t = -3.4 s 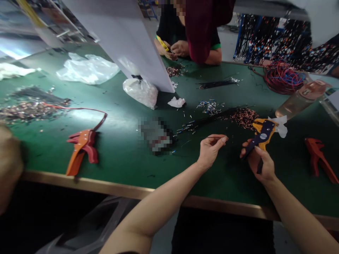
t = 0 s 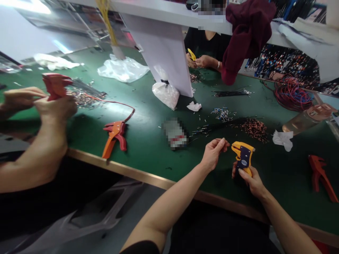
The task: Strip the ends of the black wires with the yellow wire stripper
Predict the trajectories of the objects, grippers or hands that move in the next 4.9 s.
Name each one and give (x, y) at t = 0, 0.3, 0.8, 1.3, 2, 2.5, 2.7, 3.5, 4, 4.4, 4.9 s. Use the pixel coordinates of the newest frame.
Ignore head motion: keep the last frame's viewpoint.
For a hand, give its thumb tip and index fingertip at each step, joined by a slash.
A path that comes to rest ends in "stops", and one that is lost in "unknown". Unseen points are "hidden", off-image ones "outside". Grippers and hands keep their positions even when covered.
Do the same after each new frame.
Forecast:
yellow and navy wire stripper: (244, 159) (244, 159) (248, 158) (251, 159) (243, 151) (244, 153) (245, 154) (254, 151) (252, 151) (242, 155) (240, 157)
thin black wire with blue tip: (210, 144) (211, 144) (209, 144) (209, 146) (205, 151) (208, 149) (209, 148) (215, 145) (209, 140) stops
left hand: (226, 139)/(225, 144) (227, 139)/(226, 145) (227, 139)/(226, 144) (228, 141)/(227, 142) (233, 148)/(233, 149) (237, 151)/(237, 154) (238, 152)/(238, 154) (240, 153)/(237, 157) (226, 139)/(224, 143) (223, 136)/(220, 140) (225, 139)/(222, 142)
right hand: (239, 170)/(234, 166) (238, 169)/(234, 168) (241, 168)/(238, 167) (245, 170)/(239, 161) (235, 162)/(231, 159) (236, 161)/(235, 164) (237, 160)/(235, 167) (247, 159)/(241, 155) (244, 160)/(239, 154) (239, 168)/(231, 161) (238, 170)/(228, 166)

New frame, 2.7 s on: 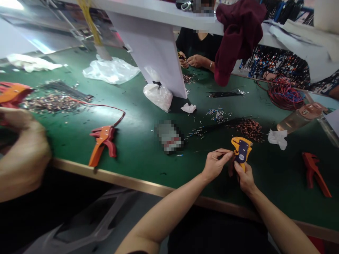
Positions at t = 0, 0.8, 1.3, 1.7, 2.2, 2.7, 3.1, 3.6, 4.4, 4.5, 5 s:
yellow and navy wire stripper: (242, 155) (250, 151) (248, 151) (239, 156) (236, 159) (238, 160) (238, 158) (250, 152) (242, 154) (241, 154) (239, 154)
thin black wire with blue tip: (204, 150) (211, 147) (205, 142) (202, 141) (203, 143) (204, 143) (204, 143) (204, 143) (200, 149) (201, 149) (205, 152)
left hand: (234, 153)/(235, 155) (237, 154)/(234, 159) (222, 141)/(220, 144) (218, 138)/(216, 142) (220, 140)/(218, 143) (221, 141)/(219, 144) (221, 140)/(219, 144) (221, 140)/(218, 144) (226, 145)/(223, 147) (227, 146)/(224, 148) (233, 152)/(231, 155)
right hand: (234, 162)/(232, 169) (244, 160)/(237, 156) (241, 161)/(236, 155) (236, 169)/(228, 163) (235, 172)/(225, 167) (234, 168)/(228, 171) (233, 168)/(231, 172) (244, 161)/(237, 155) (237, 164)/(231, 156) (236, 165)/(230, 157) (232, 165)/(229, 164)

